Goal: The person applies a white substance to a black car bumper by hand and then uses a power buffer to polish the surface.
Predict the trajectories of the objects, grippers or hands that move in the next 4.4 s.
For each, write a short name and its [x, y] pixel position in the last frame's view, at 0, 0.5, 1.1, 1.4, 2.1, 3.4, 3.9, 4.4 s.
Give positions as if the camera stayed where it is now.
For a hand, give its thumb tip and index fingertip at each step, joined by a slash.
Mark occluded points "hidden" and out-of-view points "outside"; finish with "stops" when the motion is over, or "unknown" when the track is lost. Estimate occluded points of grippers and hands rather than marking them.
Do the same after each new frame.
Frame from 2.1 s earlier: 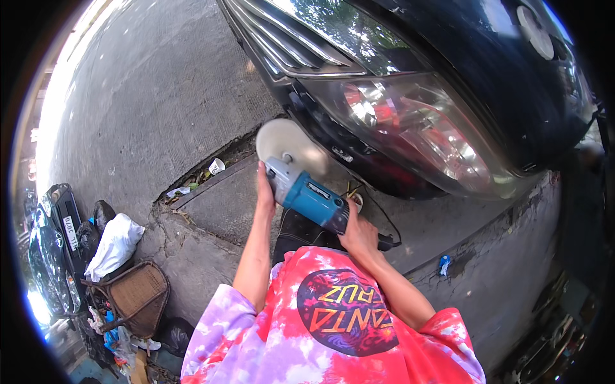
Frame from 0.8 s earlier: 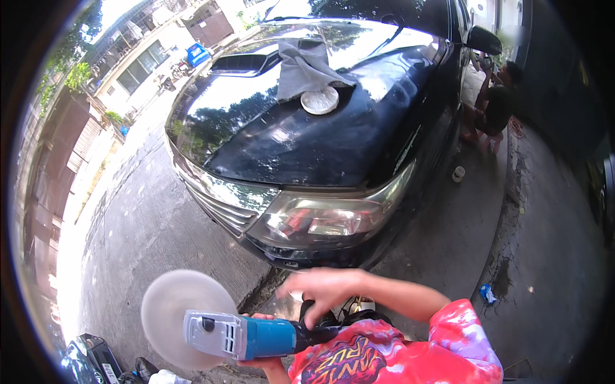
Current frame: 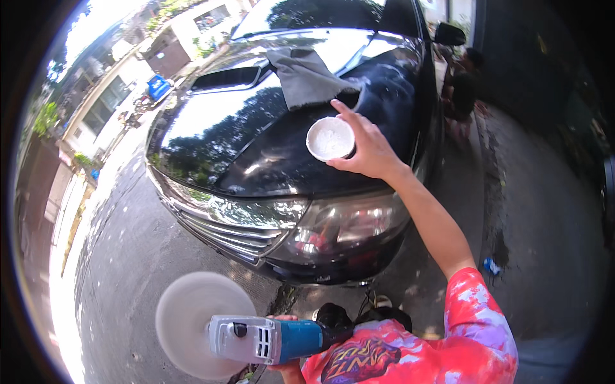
teal power buffer with wool pad: [258, 340] [240, 309] [285, 364] [278, 352] [309, 346] [307, 333] stops
small white tub of polishing compound: [330, 139] [424, 367] outside outside outside stops
left hand: [267, 373]/[268, 317] [242, 346]/[251, 316] [274, 378]/[274, 359] [272, 367]/[269, 348] [301, 360]/[296, 340] [297, 342]/[298, 329] [302, 349]/[294, 332] [297, 347]/[288, 331]
right hand: [333, 161]/[338, 100] [417, 371]/[442, 372] outside outside outside outside outside outside

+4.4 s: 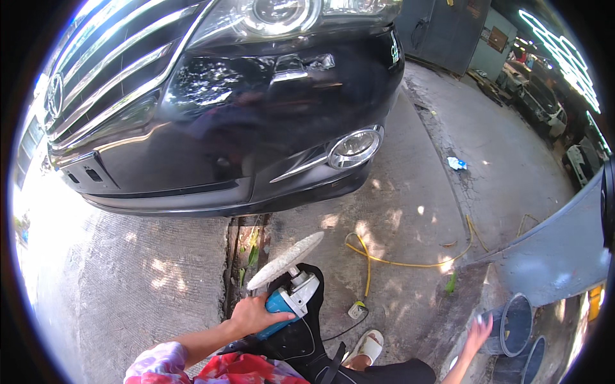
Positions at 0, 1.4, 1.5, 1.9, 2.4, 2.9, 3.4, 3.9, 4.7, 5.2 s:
teal power buffer with wool pad: [291, 295] [283, 291] [282, 293] [277, 292] [280, 289] [277, 295] [277, 296] [277, 294] [284, 290] [282, 290]
right hand: [476, 323]/[491, 316] [419, 101]/[429, 92] [387, 117]/[408, 96] [362, 136]/[383, 108] [391, 122]/[408, 101] [283, 181]/[322, 142] [167, 216]/[160, 151] [218, 224]/[221, 173] [246, 194]/[297, 150] [198, 188]/[211, 121]

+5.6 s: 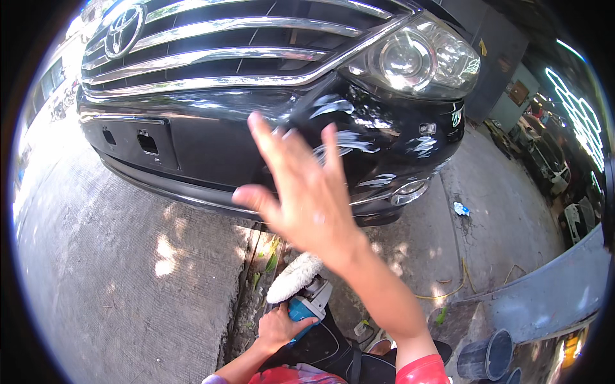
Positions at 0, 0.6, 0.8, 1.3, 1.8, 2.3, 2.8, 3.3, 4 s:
teal power buffer with wool pad: [307, 300] [303, 302] [306, 299] [301, 297] [316, 301] [319, 301] [314, 303] [305, 303] [260, 298]
left hand: [316, 321]/[284, 302] [312, 322]/[278, 306] [313, 322]/[278, 307] [307, 318]/[278, 305] [318, 322]/[287, 310] [322, 322]/[293, 308] [314, 322]/[288, 309] [304, 323]/[281, 313] [261, 324]/[251, 303]
right hand: [241, 197]/[265, 119] [265, 214]/[309, 147] [306, 137]/[366, 88] [372, 248]/[390, 230] [409, 341]/[419, 344] [393, 360]/[402, 363] [447, 240]/[457, 213] [455, 149]/[464, 133] [469, 176]/[459, 158]

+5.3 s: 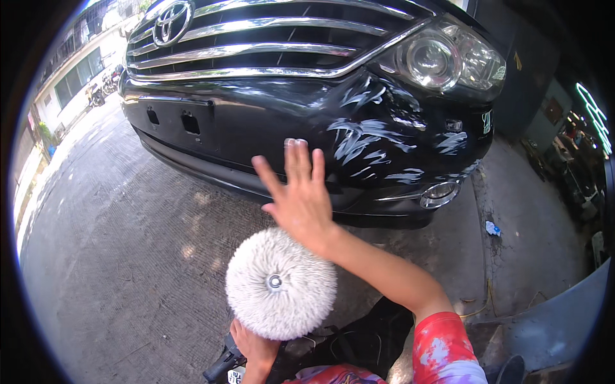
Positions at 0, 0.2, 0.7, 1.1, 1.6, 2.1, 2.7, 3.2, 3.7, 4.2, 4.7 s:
teal power buffer with wool pad: [274, 302] [281, 303] [283, 299] [279, 296] [280, 289] [363, 270] [419, 284] [469, 284] [541, 226] [421, 250] [298, 245]
left hand: [277, 325]/[260, 307] [279, 326]/[263, 306] [274, 322]/[266, 301] [274, 316]/[265, 299] [274, 316]/[267, 293] [350, 312]/[352, 277] [292, 343]/[278, 345] [302, 359]/[295, 357] [340, 318]/[338, 311] [439, 312]/[410, 255] [252, 267]/[272, 232]
right hand: [270, 210]/[262, 159] [296, 218]/[289, 176] [284, 333]/[269, 297] [288, 342]/[276, 312] [296, 335]/[288, 318] [334, 327]/[326, 297] [394, 305]/[407, 286] [443, 303]/[462, 284] [500, 273]/[528, 239] [400, 296]/[449, 266] [325, 311]/[356, 256]

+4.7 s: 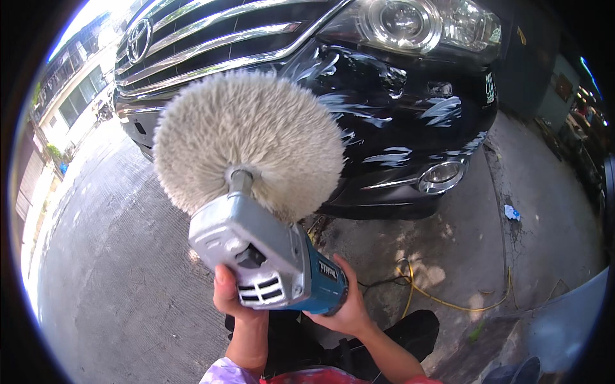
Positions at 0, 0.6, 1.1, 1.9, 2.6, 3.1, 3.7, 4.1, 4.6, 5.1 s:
teal power buffer with wool pad: [261, 245] [290, 213] [239, 220] [255, 221] [288, 186] [258, 206] [268, 196] [313, 182] [247, 227] [267, 185]
left hand: [203, 271]/[226, 233] [258, 189]/[261, 164] [194, 213]/[207, 191] [225, 210]/[230, 187] [235, 148]/[260, 129] [203, 188]/[221, 171] [211, 167]/[232, 145] [291, 132]/[293, 112] [197, 212]/[214, 197] [198, 132]/[227, 121]
right hand: [305, 314]/[338, 252] [310, 283]/[340, 239] [292, 268]/[304, 225] [288, 272]/[308, 232] [303, 276]/[340, 223] [295, 275]/[322, 229] [296, 276]/[328, 227] [314, 271]/[352, 219] [293, 283]/[311, 239] [297, 289]/[334, 229]

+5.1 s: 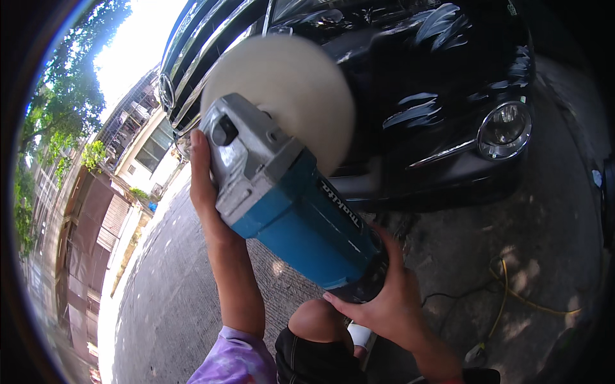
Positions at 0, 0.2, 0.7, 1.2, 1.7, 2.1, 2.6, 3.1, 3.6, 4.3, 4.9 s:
teal power buffer with wool pad: [272, 178] [269, 175] [300, 233] [350, 228] [276, 218] [310, 176] [294, 230] [329, 197] [290, 225] [296, 149] [285, 221]
left hand: [193, 141]/[228, 127] [189, 140]/[225, 122] [248, 224]/[270, 209] [313, 223]/[324, 190] [224, 213]/[240, 195] [235, 145]/[263, 123] [243, 221]/[259, 205] [278, 184]/[290, 159] [240, 213]/[257, 196] [212, 72]/[250, 71] [230, 210]/[253, 195]
right hand: [332, 298]/[375, 224] [328, 295]/[373, 221] [356, 296]/[376, 247] [360, 297]/[395, 259] [332, 277]/[350, 232] [354, 270]/[390, 208] [348, 284]/[366, 236] [362, 282]/[395, 230] [344, 286]/[364, 238] [335, 293]/[387, 215] [341, 293]/[362, 242]

